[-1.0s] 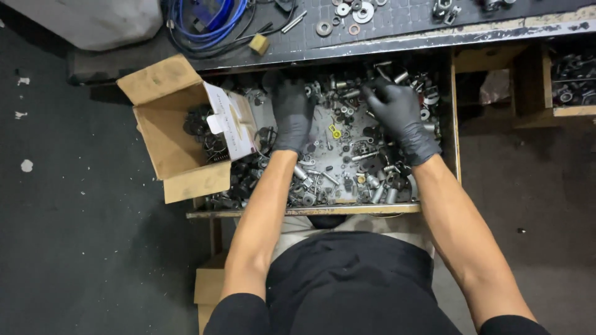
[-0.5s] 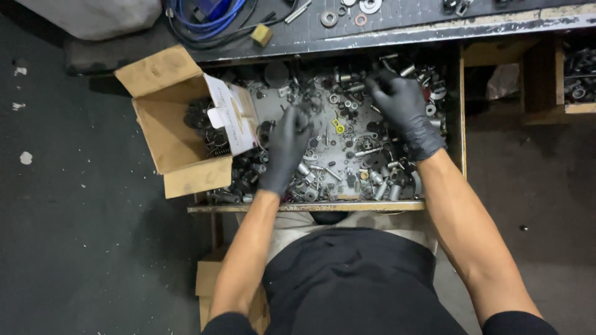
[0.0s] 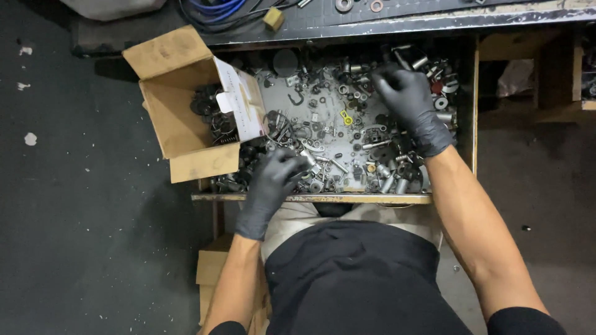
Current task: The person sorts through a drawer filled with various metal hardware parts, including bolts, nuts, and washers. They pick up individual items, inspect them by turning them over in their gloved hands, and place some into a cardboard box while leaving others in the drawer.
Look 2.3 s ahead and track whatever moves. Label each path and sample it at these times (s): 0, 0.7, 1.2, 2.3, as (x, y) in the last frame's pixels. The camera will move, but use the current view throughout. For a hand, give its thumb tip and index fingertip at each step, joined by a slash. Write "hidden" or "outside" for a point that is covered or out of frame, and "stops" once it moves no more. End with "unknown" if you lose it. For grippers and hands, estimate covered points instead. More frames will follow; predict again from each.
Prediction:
left hand: (302, 174)/(307, 163) (327, 109)/(306, 72) (345, 99)/(345, 78) (358, 113)/(357, 96)
right hand: (372, 83)/(372, 81) (377, 81)/(374, 75) (383, 72)/(380, 70) (383, 109)/(383, 110)

